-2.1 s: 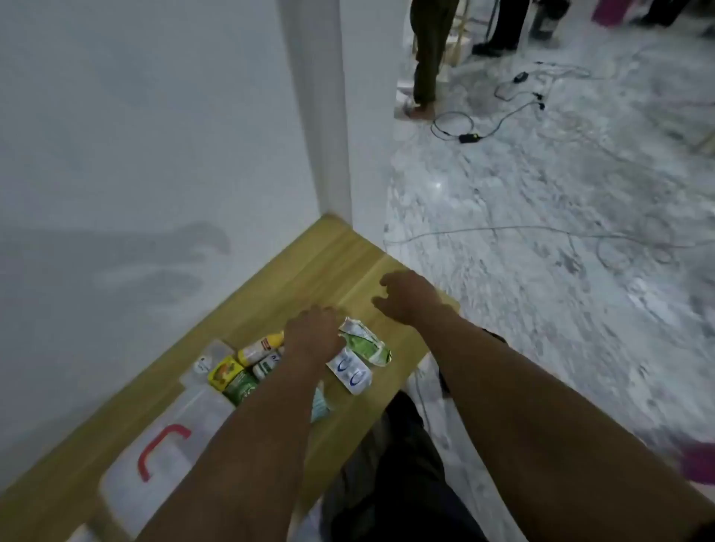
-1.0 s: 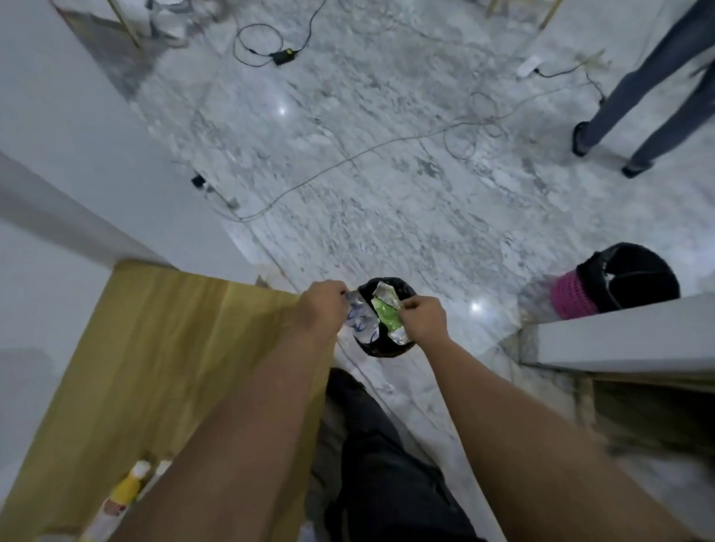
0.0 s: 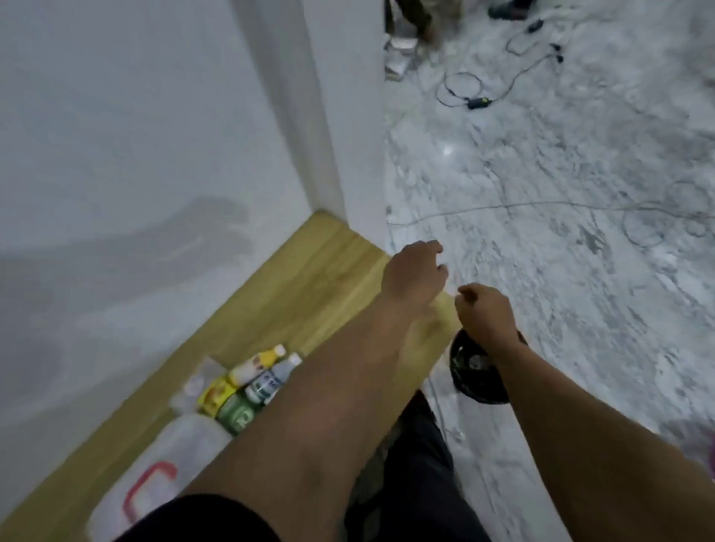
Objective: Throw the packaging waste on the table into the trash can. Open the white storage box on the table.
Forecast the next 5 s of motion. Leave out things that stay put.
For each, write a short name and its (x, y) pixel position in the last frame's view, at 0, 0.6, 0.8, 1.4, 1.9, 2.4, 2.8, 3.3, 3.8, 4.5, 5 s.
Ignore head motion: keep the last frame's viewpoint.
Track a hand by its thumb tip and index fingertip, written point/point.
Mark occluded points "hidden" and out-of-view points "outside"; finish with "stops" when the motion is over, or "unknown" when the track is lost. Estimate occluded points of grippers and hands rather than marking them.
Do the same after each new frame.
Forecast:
white storage box with clear lid and red handle: (156, 483) (156, 483) (156, 483) (179, 529) (173, 519) (173, 516) (173, 516) (175, 512) stops
left hand: (441, 263)/(438, 247) (85, 511)/(78, 490) (103, 510)/(102, 497) outside outside outside (185, 541)/outside (186, 541)/outside (184, 540)/outside stops
right hand: (460, 299)/(459, 293) (124, 449)/(125, 426) (110, 493)/(110, 469) (207, 529)/(142, 514) (215, 519)/(160, 502) (218, 514)/(161, 509) (201, 524)/(144, 524) (204, 523)/(144, 518) (205, 508)/(136, 526) (196, 511)/(139, 524) (210, 497)/(136, 524)

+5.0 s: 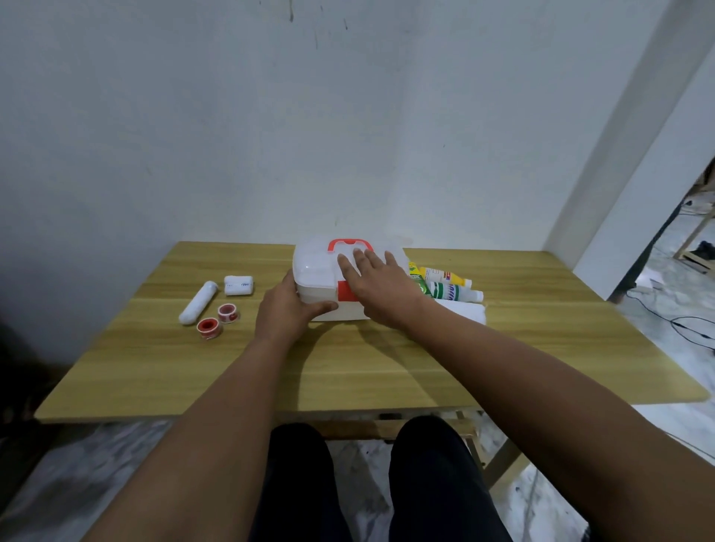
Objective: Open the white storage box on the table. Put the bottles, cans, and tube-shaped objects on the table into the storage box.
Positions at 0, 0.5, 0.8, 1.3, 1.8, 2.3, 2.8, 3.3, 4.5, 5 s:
green and yellow carton: (419, 282) (419, 282) (419, 282) (419, 282) (419, 282) (419, 282) (419, 282) (419, 282) (410, 231) (374, 270)
left hand: (336, 303)/(304, 268) (335, 303)/(306, 268) (336, 303)/(305, 269) (336, 305)/(307, 267) (331, 281)/(303, 257) (302, 274)/(301, 249) (298, 272)/(299, 245) (302, 269)/(301, 245) (336, 289)/(307, 247) (333, 289)/(293, 246)
right hand: (374, 299)/(345, 251) (362, 302)/(344, 249) (359, 299)/(348, 253) (360, 279)/(349, 238) (360, 213)/(354, 195) (375, 179)/(379, 181) (388, 235)/(392, 240) (412, 240)/(410, 245) (414, 243)/(422, 225) (379, 277)/(371, 257)

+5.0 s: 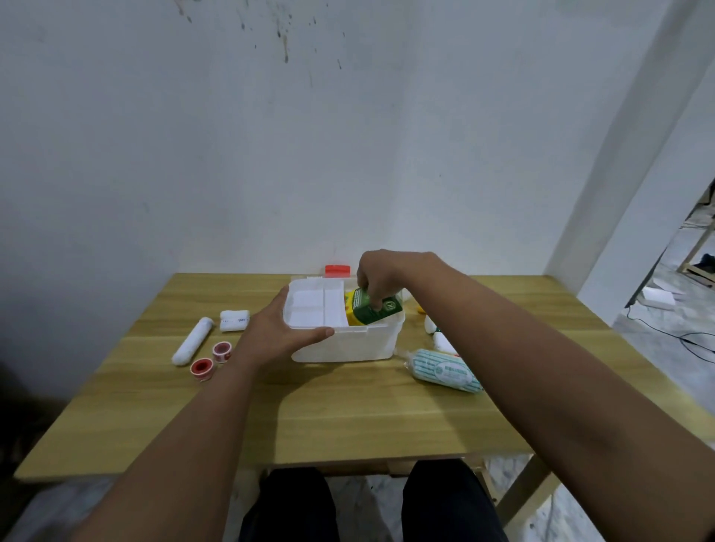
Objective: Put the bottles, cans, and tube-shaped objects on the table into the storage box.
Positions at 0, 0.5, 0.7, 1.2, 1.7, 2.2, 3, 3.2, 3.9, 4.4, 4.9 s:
green and yellow carton: (372, 306) (351, 313) stops
clear flat plastic packet: hidden hidden hidden hidden hidden hidden (374, 297) (363, 298) (353, 307) (355, 314) hidden
left hand: (330, 327)/(289, 282) (331, 328)/(298, 282) (331, 328)/(299, 283) (330, 328)/(300, 282) (331, 329)/(304, 282) (330, 329)/(305, 282) (330, 328)/(303, 282) (330, 327)/(300, 282) stops
right hand: (378, 312)/(369, 291) (356, 322)/(350, 319) (360, 322)/(365, 314) (358, 317)/(363, 304) (404, 297)/(392, 280) (400, 310)/(402, 301) (390, 302)/(387, 276) (378, 311)/(375, 280) (360, 322)/(355, 291) (337, 301)/(349, 301) (325, 302)/(338, 282)

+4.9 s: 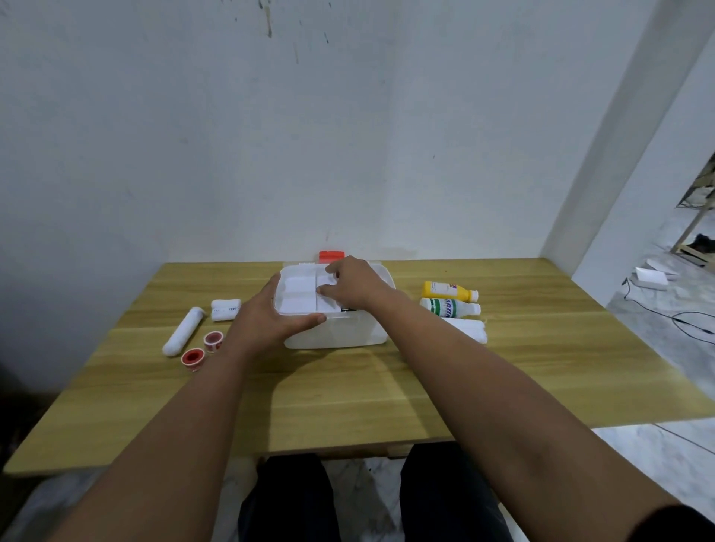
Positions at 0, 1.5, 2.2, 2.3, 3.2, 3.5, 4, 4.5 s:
right hand: (318, 289)/(330, 268) (378, 307)/(365, 286) (324, 290)/(341, 286) (319, 294)/(339, 291) (343, 291)/(343, 287) (340, 291)/(338, 290) (427, 260)/(413, 253) (472, 299)/(466, 293)

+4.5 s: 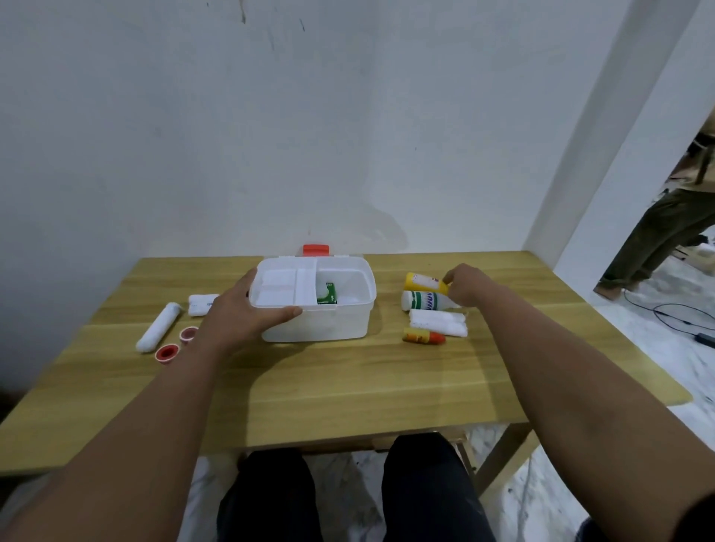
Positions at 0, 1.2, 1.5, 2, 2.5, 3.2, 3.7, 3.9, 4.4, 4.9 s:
yellow bottle with white cap: (427, 284) (343, 275) stops
white bottle with green label: (428, 301) (428, 301) (428, 301) (428, 301) (424, 301) (363, 232) (351, 284) stops
small orange bottle with red cap: (423, 336) (423, 336) (423, 336) (423, 336) (423, 336) (423, 336) (423, 336) (423, 336) (423, 336) (421, 367)
right hand: (453, 292)/(448, 287) (352, 263)/(346, 250) (346, 268)/(345, 249) (440, 293)/(435, 284) (445, 315)/(448, 303) (369, 213)/(369, 197) (357, 282)/(354, 267) (355, 285)/(354, 267) (417, 313)/(414, 309) (409, 359)/(414, 339)

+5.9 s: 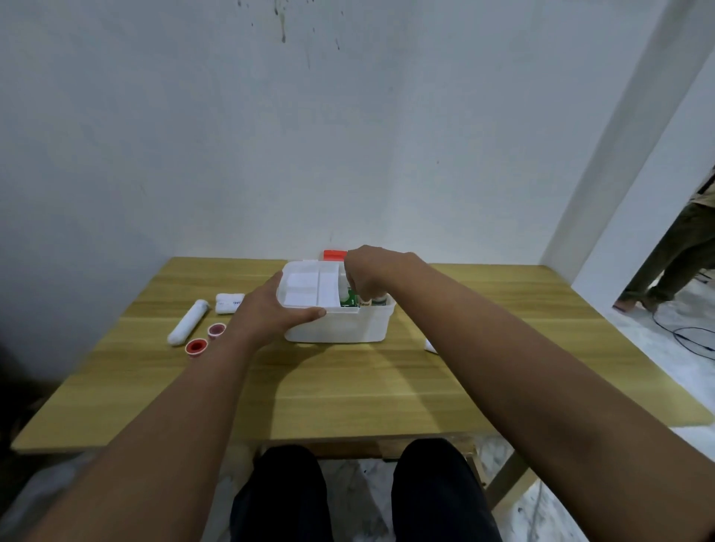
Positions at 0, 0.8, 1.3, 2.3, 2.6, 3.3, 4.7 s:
pair of white wrapped bandage rolls: (430, 346) (430, 346) (450, 344) (386, 273) (385, 280) (380, 281) (373, 291)
right hand: (373, 291)/(363, 290) (410, 241)/(400, 246) (439, 355)/(443, 334) (368, 270)/(391, 249) (370, 275)/(387, 258) (371, 271)/(384, 252) (365, 279)/(383, 262)

